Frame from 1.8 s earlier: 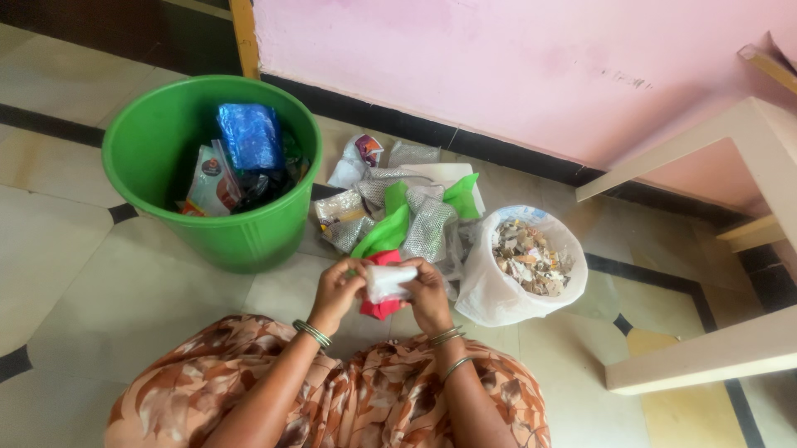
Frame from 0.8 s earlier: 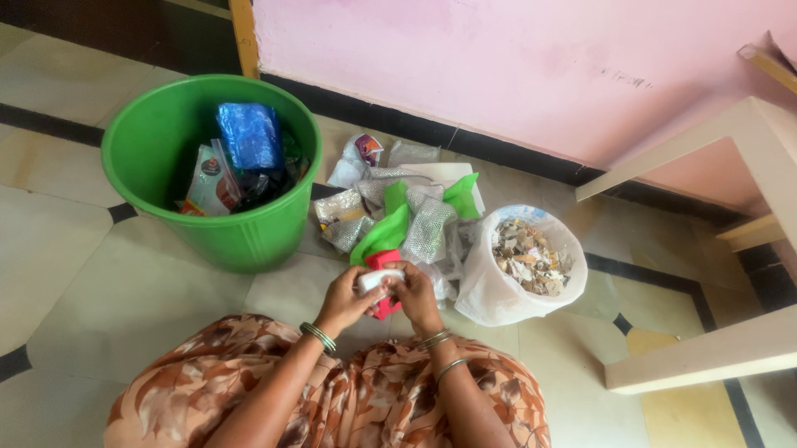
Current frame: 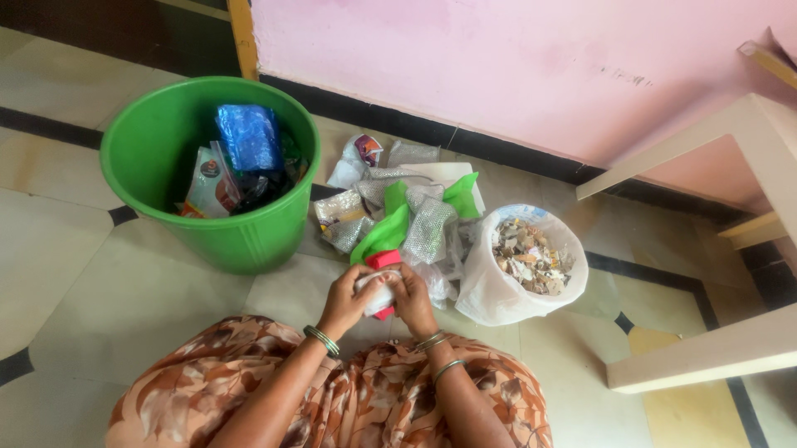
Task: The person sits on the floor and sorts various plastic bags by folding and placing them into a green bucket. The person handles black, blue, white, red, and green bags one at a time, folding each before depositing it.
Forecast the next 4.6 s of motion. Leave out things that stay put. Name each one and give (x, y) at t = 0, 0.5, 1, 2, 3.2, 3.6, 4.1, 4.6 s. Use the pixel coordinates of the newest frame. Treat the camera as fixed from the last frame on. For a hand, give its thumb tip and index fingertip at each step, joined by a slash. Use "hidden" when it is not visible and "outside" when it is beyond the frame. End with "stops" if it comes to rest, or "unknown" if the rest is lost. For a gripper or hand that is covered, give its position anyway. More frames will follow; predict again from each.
white plastic bag: (377, 292) (384, 285) (378, 276) (378, 285) (378, 270) (379, 277) stops
left hand: (382, 281)/(376, 279) (379, 298)/(390, 277) (379, 282)/(370, 271) (372, 278)/(369, 276) (369, 273)/(364, 256) (370, 289)/(363, 254) (372, 285)/(364, 266) (371, 282)/(367, 272)
right hand: (389, 274)/(382, 276) (406, 264)/(390, 269) (384, 277)/(388, 261) (396, 269)/(387, 276) (389, 284)/(388, 258) (387, 277)/(386, 260) (385, 275)/(385, 265) (386, 275)/(387, 269)

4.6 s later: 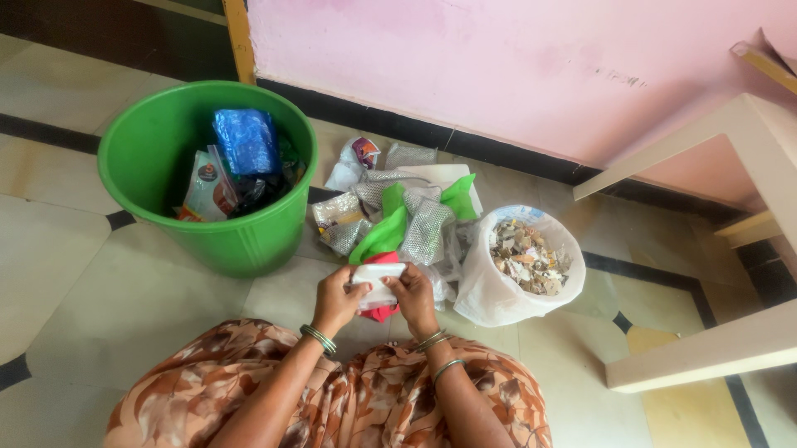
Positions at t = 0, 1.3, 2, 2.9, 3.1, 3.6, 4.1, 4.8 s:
right hand: (384, 277)/(385, 271) (386, 276)/(386, 278) (380, 280)/(384, 277) (374, 285)/(389, 261) (375, 283)/(385, 278) (378, 281)/(388, 282) (374, 283)/(390, 289) (380, 281)/(387, 281)

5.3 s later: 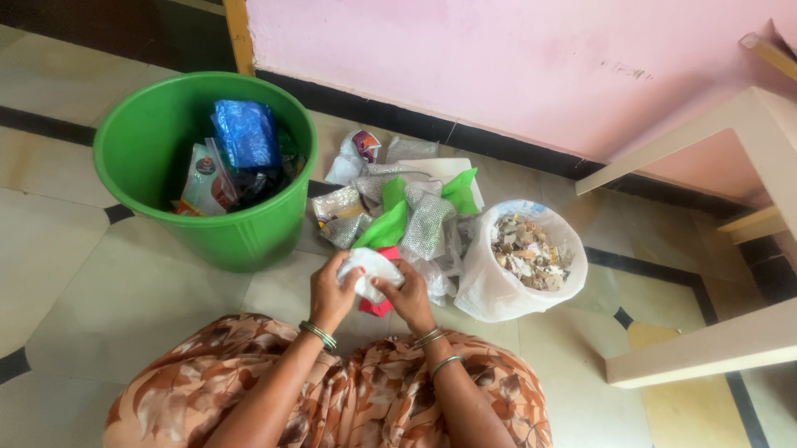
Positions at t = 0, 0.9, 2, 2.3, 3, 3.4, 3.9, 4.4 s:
white plastic bag: (371, 271) (368, 264) (384, 247) (390, 219) (184, 182) stops
red carry bag: (377, 305) (377, 305) (377, 305) (377, 305) (377, 305) (377, 305) (398, 275) (402, 287)
left hand: (359, 267)/(354, 254) (355, 263)/(345, 251) (356, 258)/(356, 258) (336, 248)/(340, 248) (317, 238)/(320, 233) (360, 262)/(363, 266) (357, 279)/(351, 264) (362, 296)/(362, 261)
right hand: (373, 280)/(383, 271) (382, 273)/(391, 264) (396, 267)/(411, 259) (396, 248)/(412, 249) (362, 208)/(370, 188) (388, 307)/(388, 281) (414, 265)/(415, 245) (420, 274)/(415, 252)

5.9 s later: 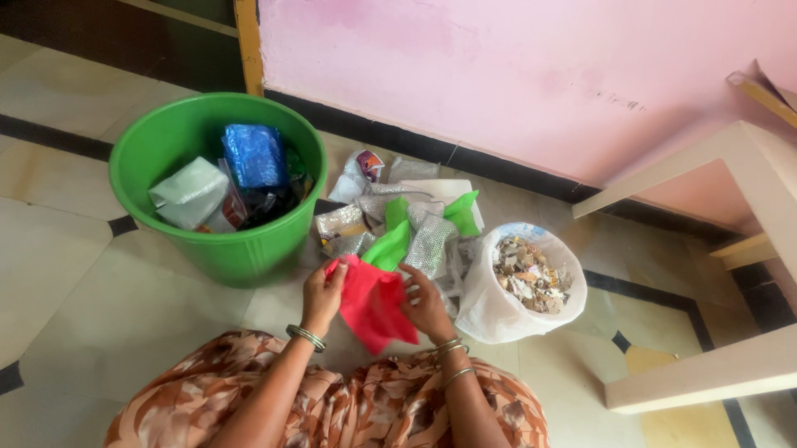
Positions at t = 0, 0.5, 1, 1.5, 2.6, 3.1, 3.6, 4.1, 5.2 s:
red carry bag: (371, 302) (384, 290) (380, 294) (374, 288) (384, 295) (368, 283) (387, 290) (358, 295) (375, 296)
left hand: (345, 265)/(348, 262) (344, 258)/(355, 266) (361, 277)/(362, 276) (348, 274)/(353, 268) (367, 285)/(366, 280) (372, 284)/(374, 287) (378, 290)/(377, 277) (348, 278)/(345, 264) (376, 294)/(379, 276)
right hand: (401, 302)/(401, 268) (409, 277)/(401, 274) (395, 290)/(394, 275) (407, 281)/(404, 282) (429, 266)/(404, 259) (362, 318)/(379, 269) (398, 289)/(393, 268) (379, 302)/(367, 279) (384, 292)/(388, 270)

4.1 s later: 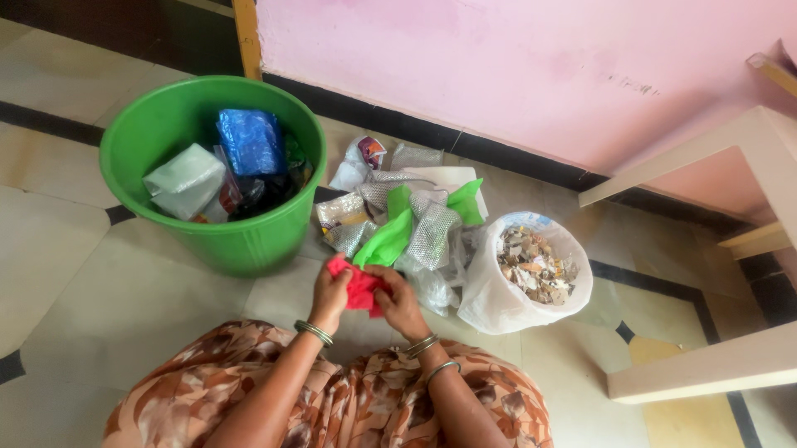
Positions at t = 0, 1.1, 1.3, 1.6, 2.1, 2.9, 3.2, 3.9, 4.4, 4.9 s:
red carry bag: (359, 286) (377, 287) (378, 287) (377, 285) (369, 274) (369, 278) (380, 276) (374, 276) (374, 279) (362, 284)
left hand: (349, 269)/(346, 255) (377, 285)/(381, 267) (372, 279)/(379, 267) (367, 283)/(371, 271) (361, 275)/(365, 267) (360, 273)/(363, 275) (366, 272)/(373, 277) (365, 270)/(362, 272) (376, 277)/(374, 263) (359, 264)/(354, 271)
right hand: (380, 293)/(368, 270) (385, 283)/(389, 261) (390, 284)/(386, 271) (379, 291)/(379, 269) (375, 284)/(385, 264) (361, 296)/(376, 255) (373, 284)/(383, 260) (365, 293)/(380, 251) (373, 285)/(383, 271) (354, 307)/(366, 269)

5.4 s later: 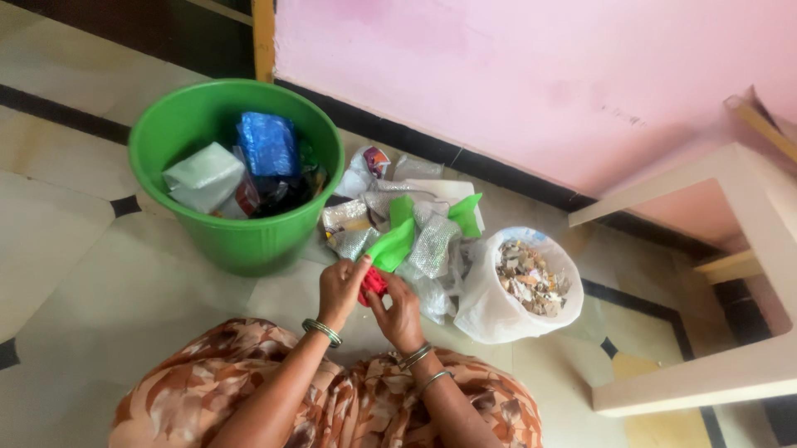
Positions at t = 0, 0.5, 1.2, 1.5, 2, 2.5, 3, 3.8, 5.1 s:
red carry bag: (372, 285) (273, 180) (242, 191) stops
green carry bag: (392, 245) (392, 245) (392, 245) (385, 253) (385, 253) (377, 246) (367, 273) (377, 249) (388, 258)
left hand: (366, 258)/(359, 281) (317, 239)/(335, 245) (340, 249)/(352, 244) (360, 272)/(363, 272) (354, 273)/(354, 276) (343, 271)/(353, 281) (367, 263)/(366, 259) (360, 258)/(363, 254) (358, 268)/(372, 244)
right hand: (368, 291)/(376, 269) (264, 188)/(263, 175) (405, 246)/(402, 242) (378, 298)/(386, 276) (380, 285)/(392, 260) (398, 277)/(390, 257) (372, 295)/(367, 294) (427, 261)/(407, 283) (412, 271)/(411, 261)

